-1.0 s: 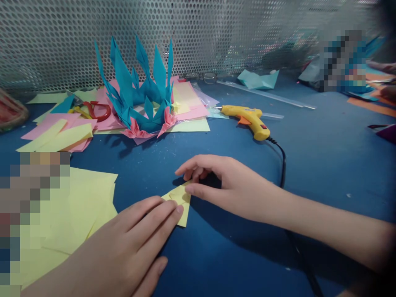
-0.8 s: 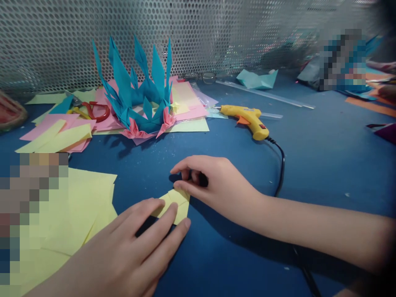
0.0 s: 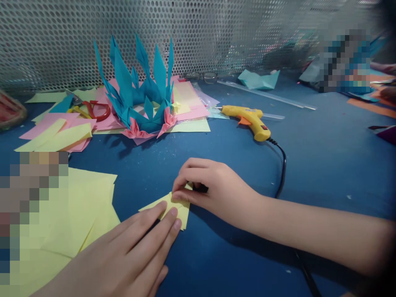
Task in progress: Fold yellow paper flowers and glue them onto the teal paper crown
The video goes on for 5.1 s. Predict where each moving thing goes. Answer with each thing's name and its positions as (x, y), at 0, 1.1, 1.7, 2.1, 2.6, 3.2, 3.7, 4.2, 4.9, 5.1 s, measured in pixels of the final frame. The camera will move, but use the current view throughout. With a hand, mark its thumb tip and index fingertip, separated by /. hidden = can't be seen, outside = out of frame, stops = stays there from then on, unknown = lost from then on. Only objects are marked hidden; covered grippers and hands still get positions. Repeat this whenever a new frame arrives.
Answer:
left hand: (167, 259)/(182, 231) (145, 236)/(167, 225) (151, 232)/(185, 219) (151, 224)/(167, 215) (158, 223)/(165, 214) (152, 223)/(172, 215) (156, 221)/(170, 219) (159, 219)/(161, 208) (154, 218)/(160, 216) (152, 219)/(163, 224)
right hand: (174, 192)/(177, 197) (180, 205)/(173, 208) (182, 196)/(175, 203) (178, 206)/(173, 207) (180, 207)/(169, 205) (178, 206)/(174, 209) (183, 206)/(174, 209) (168, 233)/(169, 211) (164, 215)/(170, 210) (163, 210)/(171, 211)

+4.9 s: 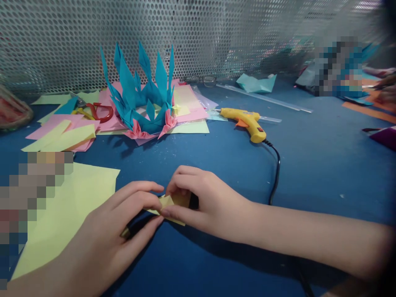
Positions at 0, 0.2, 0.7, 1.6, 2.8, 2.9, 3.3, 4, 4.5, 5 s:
left hand: (155, 214)/(160, 212) (154, 214)/(164, 219) (150, 226)/(169, 221) (138, 251)/(167, 220) (143, 236)/(164, 220) (140, 235)/(163, 216) (137, 227)/(162, 214) (131, 243)/(171, 221) (134, 246)/(174, 215) (133, 244)/(169, 215)
right hand: (164, 211)/(170, 206) (163, 206)/(171, 208) (171, 194)/(174, 195) (171, 205)/(178, 205) (183, 203)/(179, 205) (184, 204)/(181, 205) (181, 215)/(171, 213) (183, 205)/(177, 206) (186, 211)/(177, 210) (186, 214)/(176, 207)

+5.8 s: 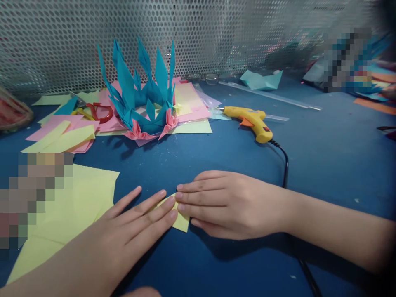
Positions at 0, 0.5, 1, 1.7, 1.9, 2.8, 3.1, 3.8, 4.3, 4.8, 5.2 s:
small folded yellow paper: (178, 213) (176, 213) (167, 210) (166, 224) (163, 213) (173, 205) (171, 214) (176, 212) stops
left hand: (155, 282)/(181, 217) (163, 275)/(175, 209) (155, 217)/(158, 220) (157, 207)/(145, 201) (157, 210)/(152, 211) (147, 236)/(181, 219) (146, 238)/(181, 224) (145, 241)/(178, 229) (151, 243)/(184, 228) (148, 241)/(184, 225) (148, 239)/(181, 230)
right hand: (190, 221)/(178, 212) (189, 227)/(179, 213) (180, 211)/(178, 212) (175, 234)/(169, 203) (177, 223)/(168, 213) (204, 219)/(178, 219) (213, 241)/(184, 228) (182, 207)/(177, 214) (179, 199)/(172, 198) (184, 198)/(177, 205) (182, 195)/(173, 203)

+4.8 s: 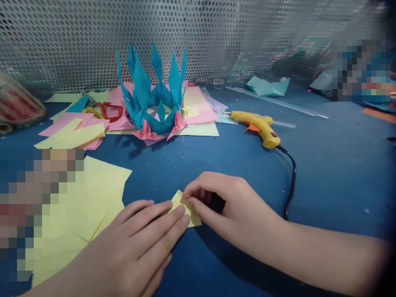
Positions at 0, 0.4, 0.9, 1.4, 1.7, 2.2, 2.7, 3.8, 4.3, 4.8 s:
small folded yellow paper: (184, 210) (184, 211) (182, 210) (182, 210) (183, 209) (179, 210) (178, 210) (176, 215) (186, 209) (187, 202)
left hand: (158, 238)/(192, 224) (157, 236)/(189, 229) (173, 254)/(186, 227) (171, 255)/(189, 229) (172, 256)/(188, 228) (167, 251)/(186, 230) (169, 256)/(187, 228) (157, 240)/(181, 202) (155, 243)/(184, 206) (157, 244)/(183, 217)
right hand: (192, 198)/(185, 204) (191, 195)/(181, 202) (195, 204)/(184, 204) (197, 215)/(182, 203) (200, 212)/(185, 203) (208, 218)/(189, 208) (208, 218)/(189, 210) (178, 245)/(165, 230) (192, 254)/(192, 242) (197, 209)/(200, 208)

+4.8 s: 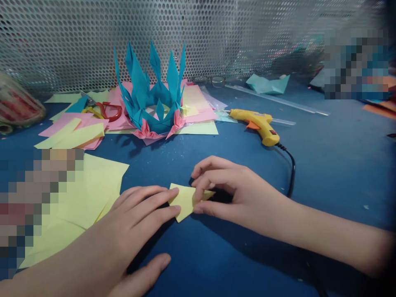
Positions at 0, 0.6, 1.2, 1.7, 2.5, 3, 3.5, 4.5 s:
small folded yellow paper: (186, 200) (191, 202) (193, 208) (193, 204) (189, 204) stops
left hand: (157, 241)/(182, 215) (156, 252)/(189, 222) (158, 257)/(195, 230) (157, 259)/(191, 224) (157, 257)/(190, 220) (162, 255)/(190, 223) (158, 254)/(191, 222) (166, 256)/(188, 220)
right hand: (196, 207)/(199, 206) (196, 193)/(188, 184) (198, 199)/(186, 197) (193, 195)/(192, 190) (203, 210)/(196, 214) (203, 212)/(196, 213) (211, 223)/(194, 217) (218, 216)/(217, 234)

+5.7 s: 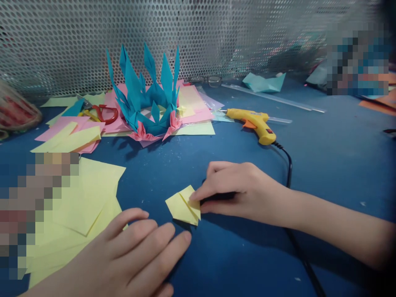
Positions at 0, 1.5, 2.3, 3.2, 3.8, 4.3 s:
small folded yellow paper: (185, 206) (185, 207) (183, 209) (185, 208) (189, 211) (189, 215)
left hand: (158, 255)/(187, 238) (155, 249)/(184, 210) (156, 248)/(184, 212) (156, 250)/(187, 213) (156, 248)/(192, 222) (152, 254)/(195, 234)
right hand: (200, 208)/(192, 208) (192, 211)/(171, 195) (191, 212)/(185, 211) (190, 215)/(177, 203) (191, 218)/(187, 204) (197, 214)/(193, 215)

